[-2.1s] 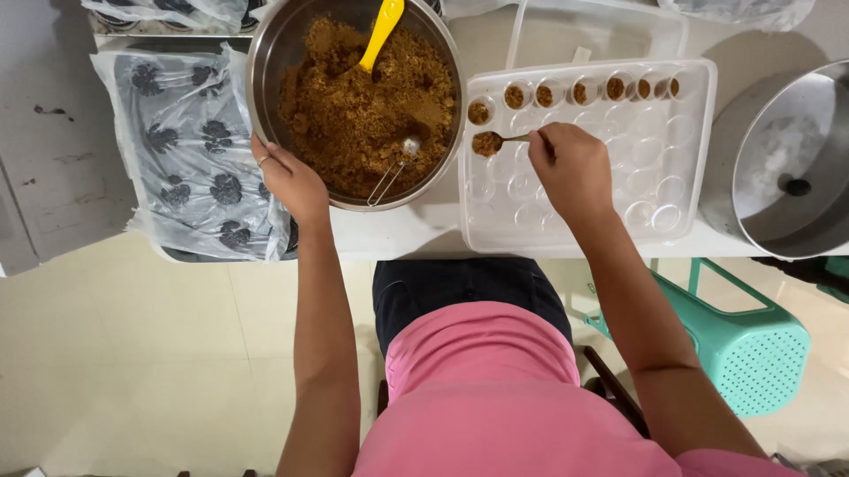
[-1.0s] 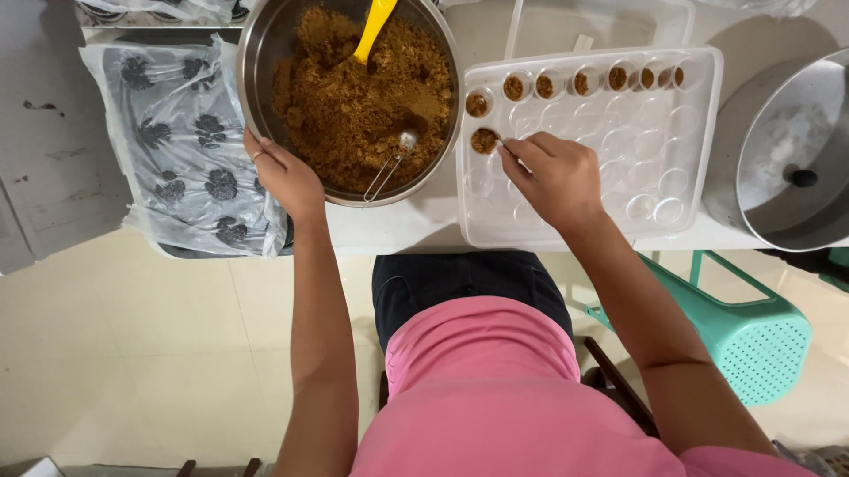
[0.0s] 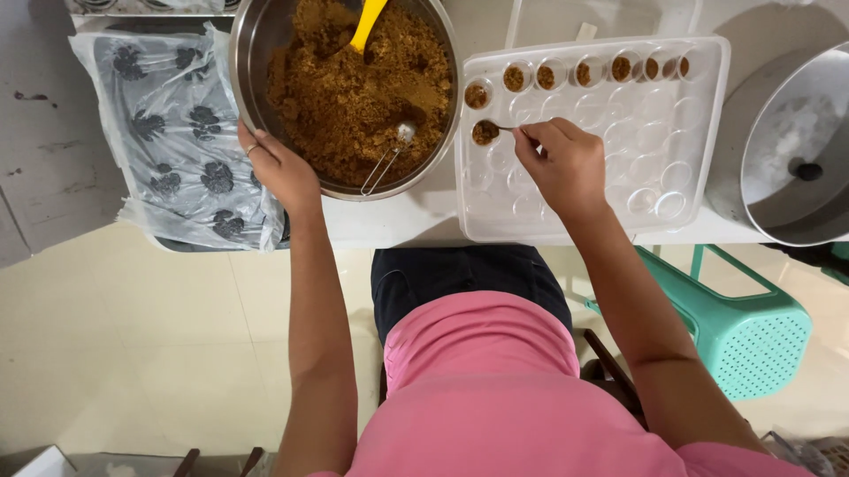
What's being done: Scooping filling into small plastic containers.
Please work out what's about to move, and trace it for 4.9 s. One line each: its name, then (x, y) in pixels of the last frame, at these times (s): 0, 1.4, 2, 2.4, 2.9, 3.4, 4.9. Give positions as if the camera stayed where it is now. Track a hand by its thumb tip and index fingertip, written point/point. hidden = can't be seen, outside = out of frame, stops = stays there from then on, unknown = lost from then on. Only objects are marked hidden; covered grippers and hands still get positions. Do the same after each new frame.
gold metal spoon: (509, 129) (553, 108) (440, 87) (431, 81) (534, 70) (516, 84) (466, 109)
small clear plastic cup: (484, 133) (514, 120) (390, 126) (368, 126) (364, 134) (343, 131) (355, 142)
left hand: (258, 133)/(239, 115) (498, 139)/(507, 101) (408, 140)/(386, 93) (387, 141)/(364, 105) (379, 140)/(358, 106) (363, 144)/(334, 113) (371, 149)/(350, 120)
right hand: (517, 132)/(524, 131) (570, 100)/(582, 105) (472, 53)/(486, 69) (479, 39)/(484, 64) (600, 49)/(590, 76) (550, 74)/(559, 96) (521, 97)/(517, 117)

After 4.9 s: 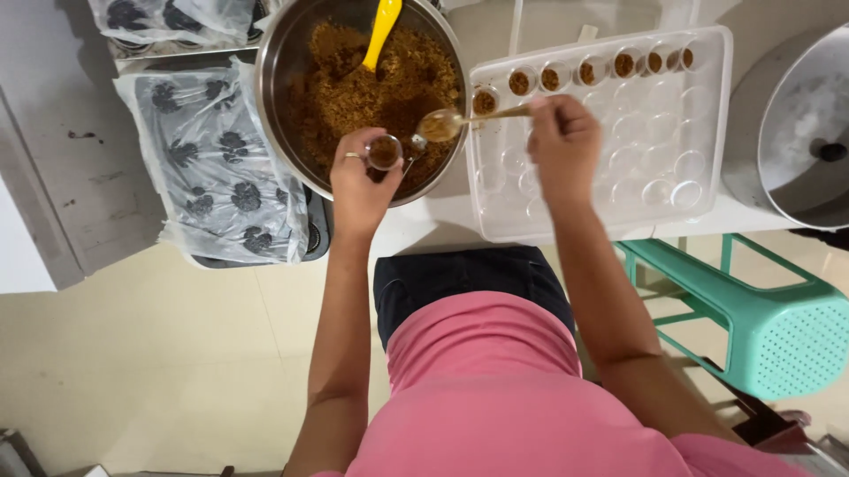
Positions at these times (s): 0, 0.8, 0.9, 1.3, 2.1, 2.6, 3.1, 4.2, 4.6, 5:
gold metal spoon: (486, 117) (552, 145) (556, 159) (620, 189) (709, 136) (627, 132) (568, 144) (661, 155) (663, 151) (660, 142)
small clear plastic cup: (383, 154) (363, 137) (359, 136) (461, 130) (503, 118) (418, 156) (396, 173) hidden hidden hidden
left hand: (398, 160)/(378, 133) (375, 152)/(364, 120) (378, 149)/(365, 115) (471, 138)/(473, 100) (499, 140)/(509, 107) (429, 156)/(416, 125) (411, 181)/(403, 149) (485, 124)/(491, 116) (483, 123)/(489, 116) (485, 126)/(498, 112)
right hand: (538, 102)/(535, 121) (607, 156)/(591, 169) (615, 174)/(599, 187) (670, 213)/(653, 222) (778, 149)/(760, 165) (698, 133)/(681, 153) (632, 146)/(616, 166) (728, 172)/(706, 186) (730, 165)/(710, 180) (724, 154)/(705, 170)

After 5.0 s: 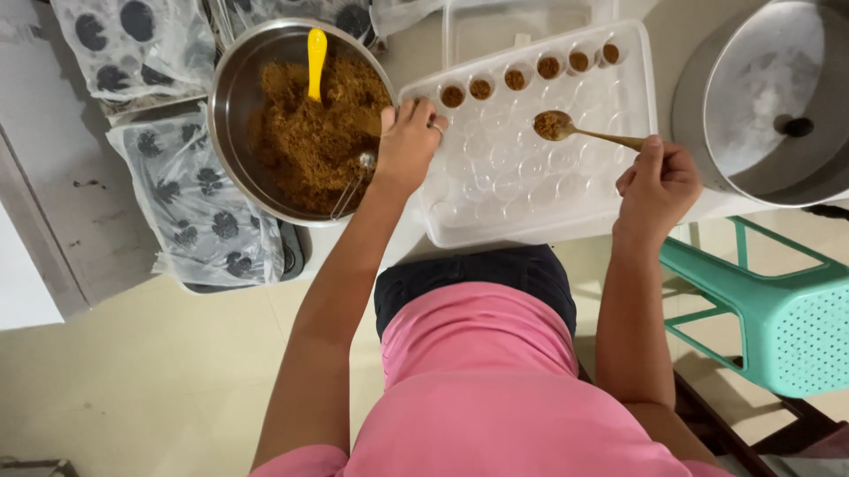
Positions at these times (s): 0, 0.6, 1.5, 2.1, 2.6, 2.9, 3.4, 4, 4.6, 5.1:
gold metal spoon: (592, 134) (597, 115) (576, 124) (504, 133) (342, 196) (344, 146) (377, 129) (335, 176) (369, 165) (416, 149)
small clear plastic cup: hidden hidden hidden hidden (324, 194) (269, 212) (274, 211) (326, 194) (328, 197) (319, 197)
left hand: (428, 140)/(438, 125) (434, 143)/(441, 132) (454, 148)/(469, 114) (444, 171)/(439, 128) (341, 205)/(320, 179) (284, 215)/(256, 197) (285, 218)/(259, 199) (339, 205)/(316, 178) stops
right hand: (656, 138)/(641, 157) (663, 120)/(647, 138) (643, 122)/(630, 139) (568, 122)/(561, 138) (377, 199)/(376, 200) (357, 128)/(365, 132) (401, 107)/(409, 125) (361, 167)/(367, 168) (401, 141)/(408, 155) (463, 124)/(463, 142)

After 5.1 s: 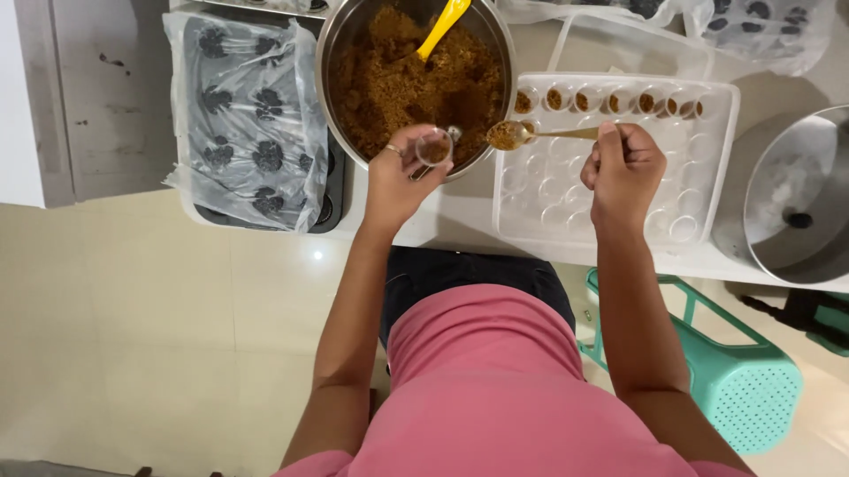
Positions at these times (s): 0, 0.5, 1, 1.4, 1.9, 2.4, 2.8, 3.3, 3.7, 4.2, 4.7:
gold metal spoon: (547, 134) (609, 157) (565, 137) (521, 173) (698, 192) (735, 221) (734, 212) (736, 212) (739, 215) (734, 210) (536, 98)
small clear plastic cup: (430, 150) (452, 144) (464, 147) (471, 168) (525, 131) (575, 123) (579, 126) hidden hidden hidden (551, 131)
left hand: (447, 165)/(434, 130) (465, 168)/(459, 122) (464, 161)/(464, 118) (475, 185)/(473, 144) (525, 144)/(537, 110) (554, 135)/(584, 107) (558, 142)/(585, 111) (552, 145)/(579, 124) (581, 173)/(583, 137) (577, 178)/(586, 145) (439, 156)/(425, 119)
right hand: (609, 125)/(600, 142) (672, 159)/(659, 174) (641, 137)/(630, 152) (542, 191)/(549, 187) (748, 219)/(732, 231) (783, 252)/(765, 261) (784, 244)/(766, 255) (791, 243)/(770, 256) (791, 247)/(771, 258) (788, 241)/(767, 254) (579, 92)/(579, 104)

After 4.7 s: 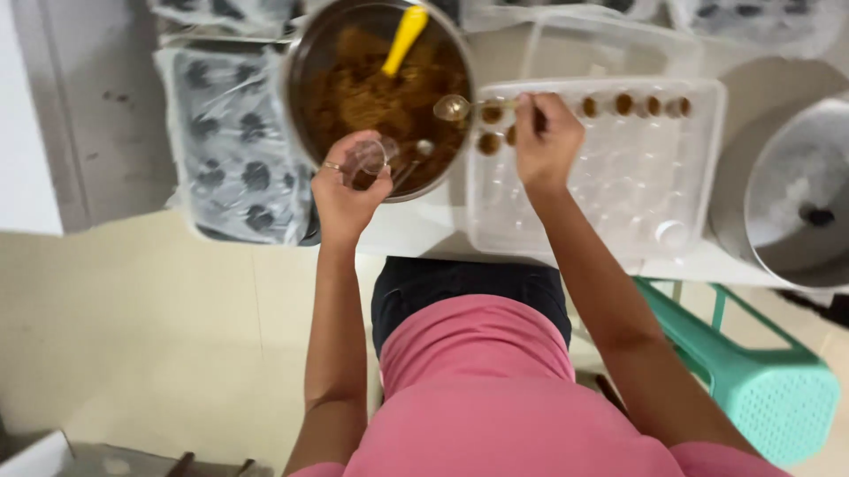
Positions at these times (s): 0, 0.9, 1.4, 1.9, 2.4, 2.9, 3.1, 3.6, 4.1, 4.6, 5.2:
gold metal spoon: (486, 105) (460, 117) (456, 105) (461, 111) (432, 144) (467, 117) (457, 113) (450, 111) (410, 126) (558, 137) (678, 201)
small clear plastic cup: (366, 160) (413, 139) (392, 144) (376, 154) (412, 148) (382, 137) (375, 135) (376, 141) (385, 133) (348, 109) (498, 120)
left hand: (387, 170)/(368, 135) (423, 152)/(408, 117) (401, 156)/(386, 123) (384, 164)/(365, 135) (422, 160)/(404, 124) (401, 151)/(391, 124) (379, 148)/(360, 112) (385, 154)/(367, 122) (397, 151)/(376, 115) (371, 129)/(362, 87) (506, 134)/(519, 100)
right hand: (528, 95)/(529, 107) (508, 107)/(505, 117) (487, 114)/(491, 119) (499, 95)/(497, 110) (461, 159)/(464, 153) (505, 121)/(506, 119) (463, 105)/(470, 107) (490, 96)/(488, 108) (439, 134)/(441, 133) (614, 148)/(600, 160) (729, 232)/(707, 246)

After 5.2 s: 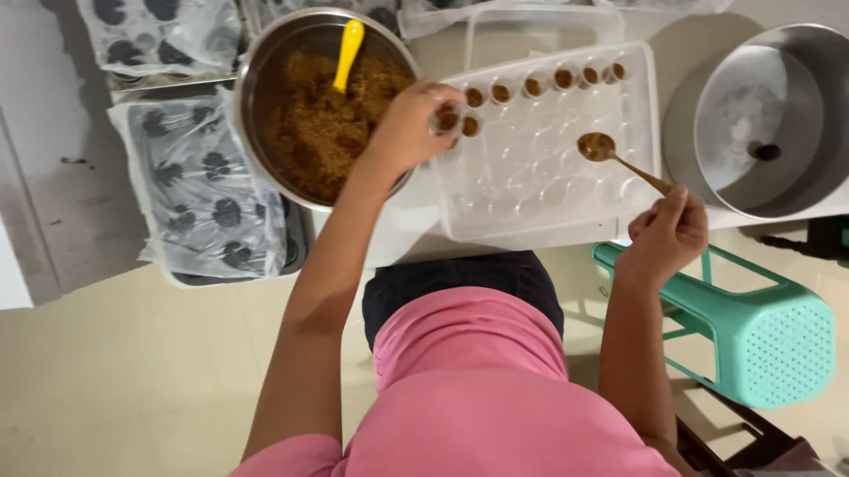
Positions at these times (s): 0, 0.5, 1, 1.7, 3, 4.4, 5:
gold metal spoon: (629, 166) (665, 183) (668, 180) (674, 179) (399, 123) (401, 128) (417, 123)
small clear plastic cup: (446, 119) (492, 141) (493, 143) hidden (480, 164) hidden hidden
small clear plastic cup: hidden hidden hidden hidden (297, 195) (347, 173) (341, 175)
left hand: (455, 131)/(461, 97) (488, 156)/(500, 132) (488, 163)/(503, 129) (518, 135)/(523, 102) (312, 200)/(281, 176) (364, 181)/(341, 154) (356, 183)/(332, 158)
right hand: (681, 187)/(664, 203) (718, 209)/(698, 219) (727, 206)/(705, 221) (732, 206)/(711, 219) (408, 113)/(413, 115) (429, 136)/(431, 131) (456, 109)/(451, 116)

